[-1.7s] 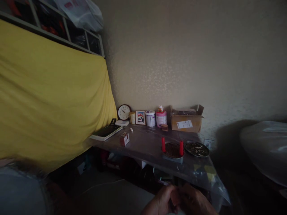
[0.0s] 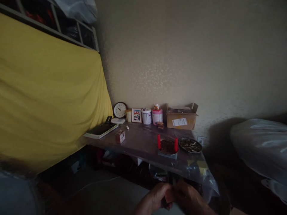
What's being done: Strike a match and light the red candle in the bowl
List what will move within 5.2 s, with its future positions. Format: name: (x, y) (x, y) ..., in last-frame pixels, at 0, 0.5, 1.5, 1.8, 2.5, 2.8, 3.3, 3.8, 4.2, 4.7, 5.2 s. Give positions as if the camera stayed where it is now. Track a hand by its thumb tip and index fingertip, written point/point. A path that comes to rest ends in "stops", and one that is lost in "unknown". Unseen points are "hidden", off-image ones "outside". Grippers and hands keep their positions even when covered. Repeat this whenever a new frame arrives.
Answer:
small matchbox: (169, 196) (169, 197) (168, 186) (163, 181) (165, 179) (170, 178) (171, 176) (170, 174) (169, 171) (168, 169) (168, 169)
wooden matchstick: hidden hidden (178, 179) (180, 173) (169, 179) (182, 171) (180, 170) (175, 171) (174, 170) (178, 168) (188, 163)
left hand: (172, 187)/(175, 196) (173, 187)/(175, 196) (168, 179)/(173, 180) (162, 172)/(165, 176) (167, 173)/(168, 174) (170, 176)/(172, 173) (169, 177)/(171, 171) (169, 175)/(171, 170) (168, 173)/(170, 170) (167, 170)/(168, 168) (166, 170)/(168, 169)
right hand: (177, 192)/(177, 198) (178, 192)/(178, 197) (181, 183)/(178, 181) (180, 177)/(179, 175) (169, 181)/(171, 185) (181, 172)/(182, 173) (185, 168)/(185, 168) (180, 176)/(177, 175) (180, 177)/(175, 176) (184, 172)/(180, 170) (193, 165)/(191, 166)

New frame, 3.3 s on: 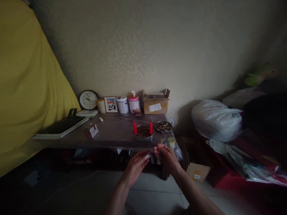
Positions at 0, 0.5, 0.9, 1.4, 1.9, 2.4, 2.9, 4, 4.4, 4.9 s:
wooden matchstick: (155, 148) (150, 150) (149, 150) (152, 147) (161, 141) (169, 137) (166, 135) (156, 122) (154, 121) (153, 122)
left hand: (145, 157)/(147, 152) (144, 156)/(146, 151) (143, 154)/(145, 151) (142, 152)/(144, 150) stops
right hand: (159, 146)/(158, 146) (154, 154)/(152, 153) (154, 154)/(150, 155) (157, 149)/(154, 149) (164, 142)/(163, 143) (173, 139)/(170, 139) (171, 136)/(169, 137) (160, 123)/(160, 124) (157, 122)/(158, 123) (157, 122)/(158, 123)

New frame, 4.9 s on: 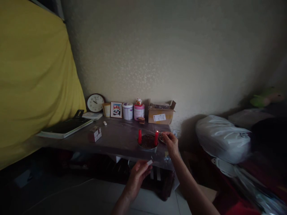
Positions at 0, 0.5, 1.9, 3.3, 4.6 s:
small matchbox: (149, 163) (149, 163) (149, 165) (147, 172) (147, 174)
wooden matchstick: (160, 133) (160, 132) (177, 141) hidden hidden
left hand: (147, 164)/(149, 162) (147, 164)/(149, 162) (148, 164)/(149, 166) (152, 174)/(152, 170) (147, 181)/(151, 172)
right hand: (163, 133)/(164, 135) (164, 133)/(164, 134) (180, 142)/(180, 142) (152, 173)/(150, 173) (151, 177)/(150, 180)

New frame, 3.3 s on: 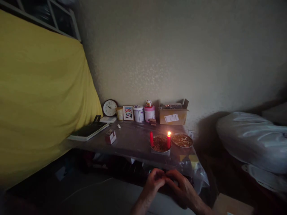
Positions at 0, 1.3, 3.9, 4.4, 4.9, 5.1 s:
left hand: (166, 179)/(166, 175) (162, 186)/(166, 177) unknown
right hand: (167, 179)/(165, 178) (166, 183)/(165, 185) unknown

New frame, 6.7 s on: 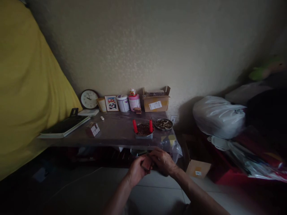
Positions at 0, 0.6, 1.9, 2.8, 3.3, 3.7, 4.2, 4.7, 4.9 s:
small matchbox: (147, 163) (146, 167) (147, 164) (142, 161) (146, 157) stops
left hand: (146, 157)/(150, 157) (147, 159)/(151, 158) (147, 157)/(150, 157) (142, 153)/(145, 153) (145, 155)/(147, 151) stops
right hand: (153, 155)/(149, 156) (152, 160)/(152, 162) (151, 156)/(151, 156) (144, 166)/(143, 159) (149, 156)/(148, 153) (152, 151)/(150, 151) stops

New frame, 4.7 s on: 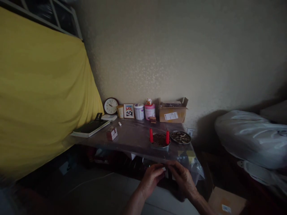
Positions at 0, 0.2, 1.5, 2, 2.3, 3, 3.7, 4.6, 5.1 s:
small matchbox: (162, 170) (162, 169) (160, 163) (159, 162) (159, 163) (158, 162) (159, 163) stops
wooden matchstick: (166, 166) (165, 165) (167, 160) (176, 154) (183, 150) (188, 150) (182, 150) (174, 132) (170, 131)
left hand: (163, 169)/(164, 165) (162, 168)/(164, 164) (158, 163)/(159, 161) (158, 162)/(159, 162) (158, 163)/(158, 162) (158, 162)/(159, 161) (158, 163)/(160, 161) stops
right hand: (169, 166)/(166, 165) (170, 166)/(167, 166) (173, 163)/(169, 162) (180, 156)/(177, 156) (188, 153)/(185, 153) (193, 152)/(192, 154) (187, 151)/(186, 151) (178, 134)/(178, 135) (175, 132)/(175, 133)

